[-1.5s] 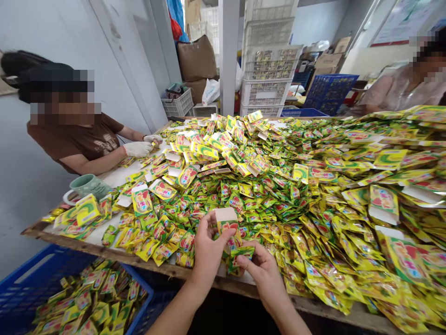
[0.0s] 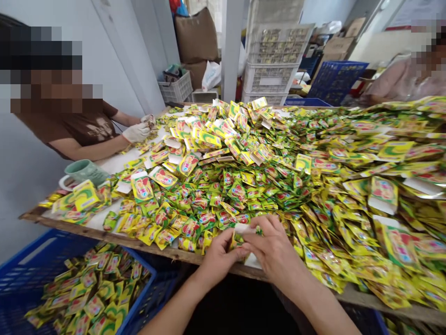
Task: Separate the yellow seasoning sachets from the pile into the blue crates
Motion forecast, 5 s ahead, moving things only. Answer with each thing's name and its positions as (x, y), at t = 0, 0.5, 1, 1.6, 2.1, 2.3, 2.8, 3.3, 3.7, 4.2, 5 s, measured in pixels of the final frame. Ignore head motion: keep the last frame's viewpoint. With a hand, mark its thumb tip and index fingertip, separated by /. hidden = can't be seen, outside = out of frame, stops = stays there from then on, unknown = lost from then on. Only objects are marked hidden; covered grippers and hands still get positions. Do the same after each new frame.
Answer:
small yellow-green carton: (240, 237) (242, 248) (242, 244) (239, 245) (242, 247) (242, 250) (239, 251) (75, 317) hidden hidden hidden
small yellow-green carton: (141, 187) (141, 187) (141, 187) (141, 187) (141, 187) (141, 187) (141, 187) (141, 187) (141, 187) (183, 211) (239, 241)
bunch of yellow sachets: hidden hidden hidden hidden hidden hidden hidden (238, 205) (225, 217) (234, 220) (247, 242)
left hand: (251, 251)/(249, 236) (239, 248)/(248, 238) (237, 243)/(241, 236) (235, 238)/(239, 228) (241, 256)/(247, 249) (241, 261)/(250, 255) (237, 261)/(250, 245) (83, 286)/(81, 278) (129, 190)/(127, 190) (178, 214)/(177, 207) (250, 255)/(249, 242)
right hand: (248, 241)/(244, 245) (253, 246)/(248, 244) (249, 245)/(240, 242) (244, 241)/(241, 234) (252, 254)/(248, 250) (253, 234)/(247, 239) (235, 214)/(230, 212) (229, 212)/(235, 207) (221, 218)/(232, 219) (230, 219)/(234, 217) (248, 246)/(236, 243)

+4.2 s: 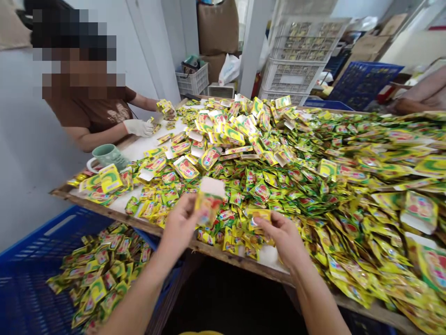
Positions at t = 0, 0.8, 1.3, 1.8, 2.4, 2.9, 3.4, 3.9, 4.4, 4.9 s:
small yellow-green carton: (208, 204) (262, 240) (257, 239) (263, 244) (256, 243) (260, 243) (259, 244) hidden hidden hidden
bunch of yellow sachets: (259, 219) (274, 243) hidden hidden hidden hidden hidden hidden hidden hidden
bunch of green-yellow sachets: hidden hidden hidden hidden hidden hidden hidden (264, 232) (243, 234) (283, 253)
left hand: (206, 207)/(202, 199) (275, 256)/(274, 242) (267, 246)/(267, 230) (267, 251)/(269, 242) (255, 236)/(257, 228) (259, 247)/(265, 240) (252, 244)/(260, 234) unknown
right hand: (256, 217)/(258, 216) (275, 246)/(263, 242) (274, 239)/(268, 242) (281, 240)/(274, 232) (266, 239)/(262, 233) (274, 247)/(266, 241) (267, 193)/(265, 190) (256, 237)/(260, 236) (241, 238)/(241, 230) (284, 254)/(281, 247)

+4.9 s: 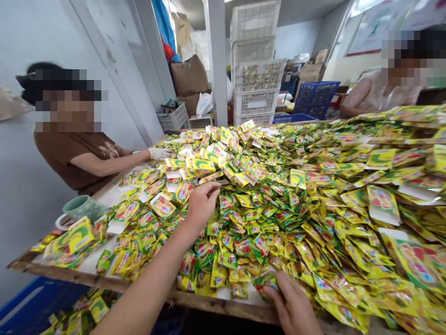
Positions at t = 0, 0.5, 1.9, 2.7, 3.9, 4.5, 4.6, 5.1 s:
small yellow-green carton: (212, 178) (221, 182) (244, 274) (244, 278) hidden hidden hidden hidden
bunch of green-yellow sachets: hidden hidden hidden hidden (266, 235) (247, 275) (241, 273) (241, 271)
left hand: (216, 191)/(221, 188) (217, 192)/(227, 184) (251, 287)/(253, 271) (241, 270)/(245, 261) (141, 282)/(140, 278) (233, 270)/(234, 268) (228, 270)/(229, 265) (233, 280)/(231, 259)
right hand: (268, 283)/(264, 275) (266, 283)/(263, 271) (250, 278)/(245, 279) (252, 271)/(249, 266) (256, 240)/(262, 236) (248, 264)/(254, 263) (239, 266)/(247, 266) (239, 268)/(248, 269)

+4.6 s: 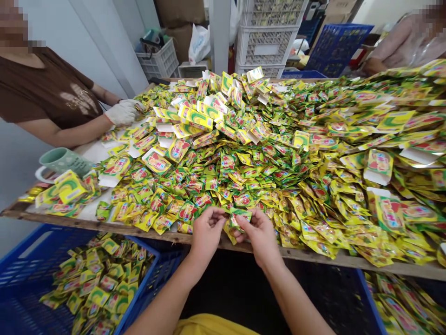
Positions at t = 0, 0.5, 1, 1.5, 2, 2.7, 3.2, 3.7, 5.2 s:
bunch of green-yellow sachets: (238, 221) (239, 219) (260, 211) (265, 216) (264, 198) hidden hidden hidden hidden
small yellow-green carton: hidden hidden (249, 132) (263, 132) (241, 204) (239, 216) (226, 218) (240, 227) (237, 222)
left hand: (225, 219)/(227, 215) (232, 226)/(229, 210) (250, 203)/(251, 198) (262, 140)/(267, 130) (225, 215)/(240, 187) (245, 227)/(243, 211) (239, 227)/(239, 213) (232, 227)/(242, 218) (233, 211)/(233, 208)
right hand: (238, 215)/(244, 216) (238, 217)/(245, 217) (258, 212)/(256, 208) (264, 220)/(262, 214) (266, 196)/(264, 191) (239, 216)/(237, 216) (231, 223)/(226, 227) (242, 227)/(241, 225) (237, 210)/(235, 209)

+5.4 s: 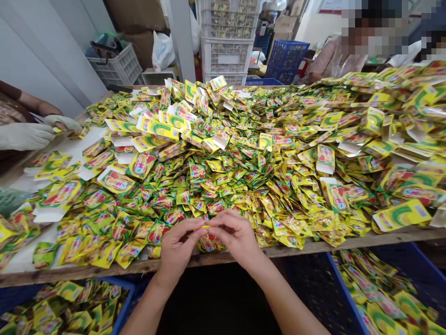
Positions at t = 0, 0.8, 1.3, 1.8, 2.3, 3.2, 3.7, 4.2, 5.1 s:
small yellow-green carton: (208, 238) outside hidden hidden hidden hidden hidden hidden hidden
bunch of yellow sachets: hidden hidden (202, 235) (203, 232) (206, 224) (232, 212) (229, 247) (240, 203) (224, 224)
small yellow-green carton: hidden (212, 144) (212, 144) (212, 144) (212, 144) (212, 144) (214, 145) (216, 218) (216, 228)
left hand: (203, 231)/(205, 226) (66, 316)/(64, 318) (174, 223)/(176, 218) (190, 230)/(181, 211) (200, 217)/(200, 224) (227, 198)/(232, 199) (206, 155)/(210, 141) (218, 228)/(217, 202) (228, 237)/(227, 227)
right hand: (210, 228)/(206, 225) (223, 237)/(218, 239) (216, 242)/(213, 233) (216, 238)/(208, 224) (212, 229)/(208, 219) (229, 214)/(228, 212) (233, 245)/(226, 242) (229, 205)/(228, 200) (225, 226)/(218, 223)

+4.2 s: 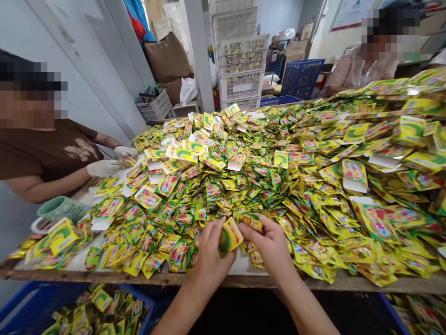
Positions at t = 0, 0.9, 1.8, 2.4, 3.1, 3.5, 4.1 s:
bunch of yellow sachets: (249, 221) (236, 242) hidden hidden hidden hidden hidden
small yellow-green carton: (229, 236) (229, 247) (226, 260) (223, 257) (205, 260) outside hidden
green-yellow sachet with red print: hidden hidden hidden hidden hidden (242, 236) (254, 232)
left hand: (231, 247)/(229, 220) (239, 256)/(239, 246) (225, 263)/(229, 246) (223, 249)/(225, 245) (198, 252)/(201, 245) (100, 312)/(103, 309) (239, 237)/(236, 225)
right hand: (238, 223)/(238, 218) (237, 245)/(229, 241) (227, 256)/(224, 254) (229, 250)/(226, 245) (233, 226)/(237, 223) (243, 237)/(252, 237) (254, 224)/(262, 228)

